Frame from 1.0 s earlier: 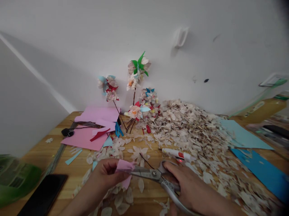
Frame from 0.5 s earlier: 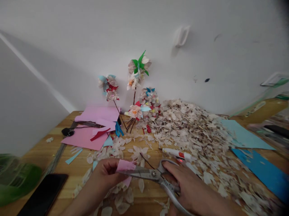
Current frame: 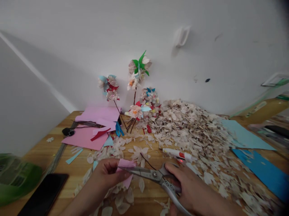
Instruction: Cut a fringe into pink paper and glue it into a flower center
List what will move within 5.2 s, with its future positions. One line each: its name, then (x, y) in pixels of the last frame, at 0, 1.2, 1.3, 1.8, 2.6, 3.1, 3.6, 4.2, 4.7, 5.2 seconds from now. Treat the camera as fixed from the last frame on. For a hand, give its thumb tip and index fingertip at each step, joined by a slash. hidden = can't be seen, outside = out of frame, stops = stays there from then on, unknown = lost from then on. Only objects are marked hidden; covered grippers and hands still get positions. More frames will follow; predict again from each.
small pink paper piece: (126, 170) (123, 176) (123, 177) (125, 176) (125, 175) (124, 169) (125, 169) (126, 169) (127, 168) (126, 165)
silver metal scissors: (157, 175) (157, 181) (157, 182) (157, 182) (157, 181) (158, 178) (155, 175) (155, 175) stops
left hand: (135, 172)/(135, 163) (131, 176)/(133, 172) (131, 176)/(132, 176) (133, 174)/(135, 170) (134, 173)/(135, 169) (130, 169)/(132, 165) (132, 171)/(132, 167) (133, 170)/(133, 166) (134, 169)/(133, 167) (132, 168)/(131, 168)

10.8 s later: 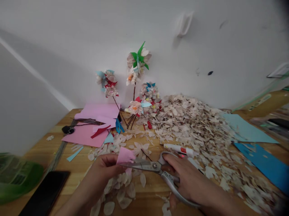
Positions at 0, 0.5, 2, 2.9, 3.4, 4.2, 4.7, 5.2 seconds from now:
right hand: (164, 207)/(164, 171) (164, 201)/(165, 173) (162, 199)/(161, 169) (163, 204)/(166, 174) (164, 200)/(162, 170) (163, 202)/(166, 175) (163, 198)/(160, 168) (162, 199)/(162, 171)

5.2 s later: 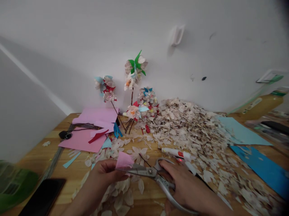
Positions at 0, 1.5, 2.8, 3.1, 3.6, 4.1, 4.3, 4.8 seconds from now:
left hand: (129, 169)/(131, 167) (127, 172)/(129, 169) (128, 175)/(128, 173) (128, 175)/(129, 172) (131, 173)/(129, 172) (129, 173)/(129, 172) (129, 172)/(130, 170) (130, 174)/(131, 173)
right hand: (161, 205)/(160, 176) (160, 206)/(160, 176) (164, 209)/(160, 173) (163, 207)/(161, 177) (162, 206)/(166, 179) (162, 208)/(163, 178) (163, 208)/(162, 176) (163, 208)/(165, 180)

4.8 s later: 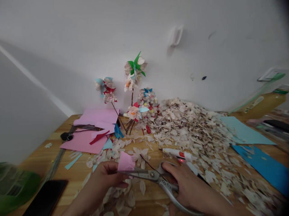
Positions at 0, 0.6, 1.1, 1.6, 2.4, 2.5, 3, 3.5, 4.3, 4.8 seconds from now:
left hand: (131, 175)/(132, 173) (132, 172)/(131, 173) (128, 175)/(132, 170) (132, 174)/(130, 173) (129, 172)/(130, 170) (129, 173)/(130, 171) (131, 171)/(130, 171) (130, 171)/(130, 171) (128, 169)/(129, 166) (130, 169)/(130, 168)
right hand: (164, 209)/(166, 180) (164, 208)/(165, 178) (165, 210)/(162, 177) (165, 209)/(167, 182) (164, 207)/(163, 176) (163, 208)/(163, 177) (163, 209)/(169, 181) (165, 214)/(168, 179) (165, 207)/(161, 173) (163, 207)/(163, 177)

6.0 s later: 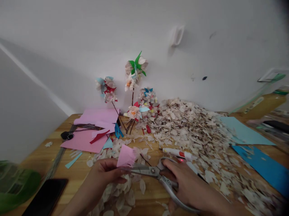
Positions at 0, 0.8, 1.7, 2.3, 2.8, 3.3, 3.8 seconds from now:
right hand: (164, 206)/(163, 175) (164, 208)/(163, 175) (167, 209)/(166, 178) (167, 209)/(167, 178) (165, 203)/(164, 172) (165, 203)/(162, 168) (167, 204)/(161, 170)

